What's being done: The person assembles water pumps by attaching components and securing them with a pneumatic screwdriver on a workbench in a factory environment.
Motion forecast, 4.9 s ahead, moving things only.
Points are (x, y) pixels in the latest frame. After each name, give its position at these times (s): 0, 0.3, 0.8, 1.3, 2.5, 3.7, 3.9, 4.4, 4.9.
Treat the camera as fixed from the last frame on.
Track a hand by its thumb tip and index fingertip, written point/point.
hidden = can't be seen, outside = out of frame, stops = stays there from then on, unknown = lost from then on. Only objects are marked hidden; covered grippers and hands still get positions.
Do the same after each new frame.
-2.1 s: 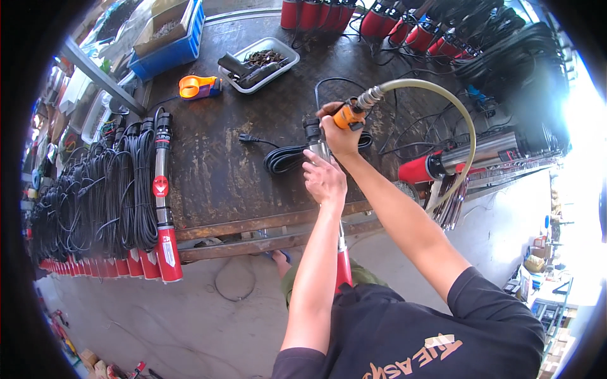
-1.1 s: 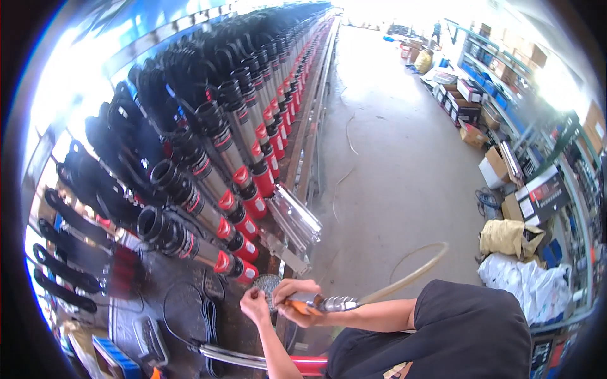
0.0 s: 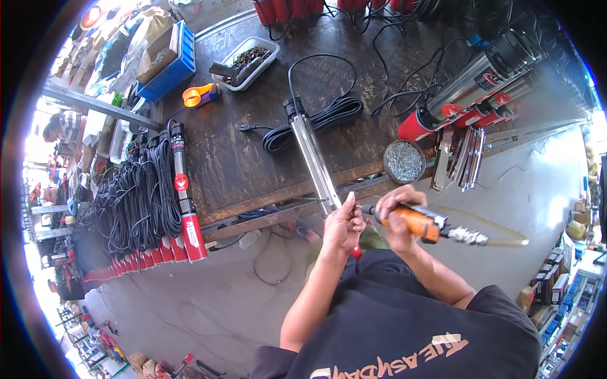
orange pneumatic screwdriver: (415, 223) (370, 211) (359, 194) (350, 201) (404, 207) (373, 195) (369, 196) (401, 207) (369, 175)
steel water pump with red base: (322, 180) (322, 180) (325, 181) (325, 178) (324, 186) (323, 184) (324, 185) (318, 185) (284, 181)
left hand: (349, 194)/(352, 205) (329, 203)/(329, 207) (343, 202)/(332, 213) (338, 201)/(329, 208) (329, 210)/(336, 210) (336, 211)/(306, 202) (338, 205)/(310, 198) (333, 200)/(303, 195) (303, 204)/(274, 197)
right hand: (391, 216)/(401, 198) (350, 206)/(351, 200) (344, 192)/(346, 183) (335, 197)/(335, 193) (382, 204)/(388, 192) (348, 193)/(353, 187) (344, 193)/(349, 187) (401, 197)/(388, 181) (378, 168)/(357, 167)

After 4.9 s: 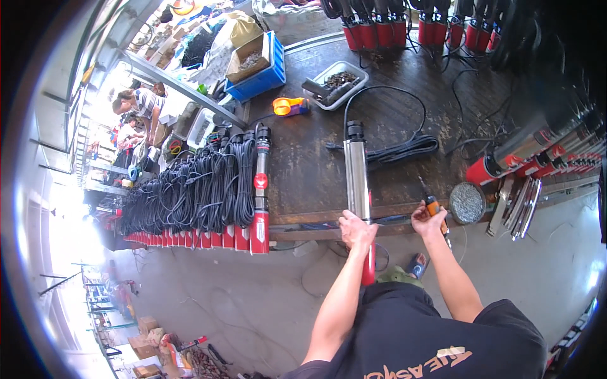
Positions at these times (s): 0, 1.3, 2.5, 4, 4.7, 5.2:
orange pneumatic screwdriver: (434, 210) (432, 218) (432, 218) (470, 213) (472, 205) (472, 205)
steel water pump with red base: (359, 202) (278, 185) stops
coiled black power cable: (391, 153) (321, 130) (261, 181) stops
steel water pump with red base: (520, 150) (520, 150) (520, 150) (520, 150) (520, 150) (515, 135)
left hand: (372, 226)/(347, 214) (299, 183)/(288, 182) (119, 321)/(100, 261) outside unknown
right hand: (443, 205)/(424, 201) (339, 165)/(324, 151) (388, 199)/(397, 185) (466, 233)/(470, 240) (441, 215)/(468, 189) (443, 213)/(469, 189)

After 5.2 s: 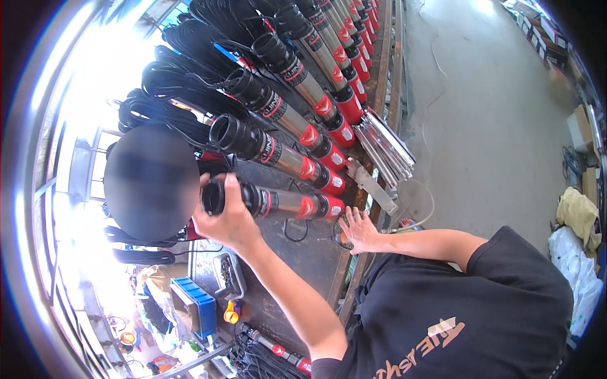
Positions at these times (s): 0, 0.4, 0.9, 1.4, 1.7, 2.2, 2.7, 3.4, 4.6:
steel water pump with red base: (280, 203) (256, 279) (298, 327) (326, 330) (345, 311) (323, 343) (335, 348) (337, 330) (390, 315)
coiled black power cable: hidden hidden (158, 150) (154, 208) (285, 268) stops
left hand: (228, 176)/(208, 175) (198, 318)/(173, 312) (282, 351)/(270, 352) outside outside outside outside outside (340, 305)/(335, 302)
right hand: (355, 252)/(343, 218) (358, 248)/(348, 215) (185, 186)/(188, 149) (183, 233)/(155, 224) (288, 294)/(309, 292) (259, 266)/(265, 252) (307, 313)/(312, 317) (309, 280)/(312, 294) (374, 172)/(352, 150)

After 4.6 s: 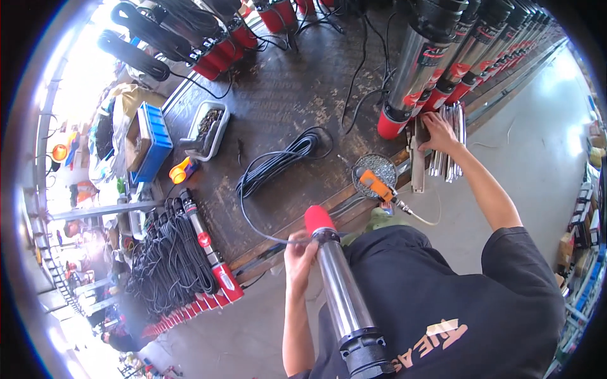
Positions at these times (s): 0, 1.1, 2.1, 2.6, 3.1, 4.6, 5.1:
steel water pump with red base: (339, 280) (336, 283) (344, 272) (246, 220) (301, 185) stops
left hand: (315, 243)/(309, 235) (296, 233)/(299, 218) (328, 258)/(314, 237) (287, 236)/(281, 231) (308, 190)/(307, 203) (313, 206)/(310, 201) (321, 200)/(308, 196)
right hand: (421, 149)/(422, 117) (332, 219)/(335, 220) (343, 232)/(335, 227) (297, 239)/(272, 219) (309, 203)/(309, 204) (306, 200)/(308, 199) (387, 168)/(384, 164)

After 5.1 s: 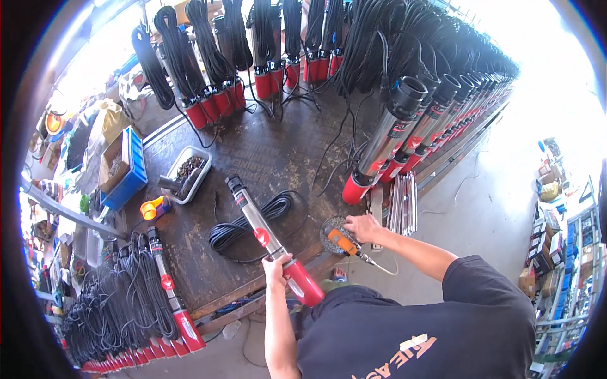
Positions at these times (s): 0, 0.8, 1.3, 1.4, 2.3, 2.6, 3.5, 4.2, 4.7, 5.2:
orange pneumatic screwdriver: (343, 243) (343, 243) (343, 243) (343, 243) (343, 225) (315, 232) (310, 230) (309, 229) (310, 228) (308, 236)
right hand: (351, 229)/(349, 225) (303, 240)/(304, 240) (289, 243)/(290, 242) (308, 228)/(307, 234) (325, 216)/(333, 201) (295, 224)/(302, 202) (295, 231)/(297, 221) (293, 230)/(296, 221) (293, 230)/(296, 221) (291, 237)/(293, 230)

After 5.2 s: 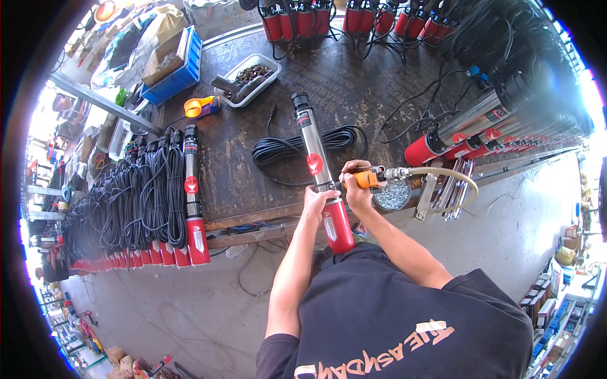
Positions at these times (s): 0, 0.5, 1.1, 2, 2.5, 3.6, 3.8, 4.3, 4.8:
orange pneumatic screwdriver: (365, 179) (368, 185) (371, 173) (450, 213) (430, 203) (373, 206) (369, 196) (366, 189) (370, 179)
left hand: (337, 193)/(322, 185) (337, 193)/(322, 186) (334, 188)/(316, 184) (379, 178)/(378, 187) (363, 181)/(358, 197) (330, 195)/(340, 195) (330, 195)/(327, 201) (297, 199)/(300, 201) (331, 180)/(327, 186)
right hand: (346, 174)/(351, 167) (348, 179)/(351, 173) (353, 166)/(359, 157) (442, 195)/(451, 187) (417, 190)/(425, 179) (354, 199)/(358, 191) (354, 189)/(359, 182) (345, 184)/(350, 179) (352, 173)/(359, 165)

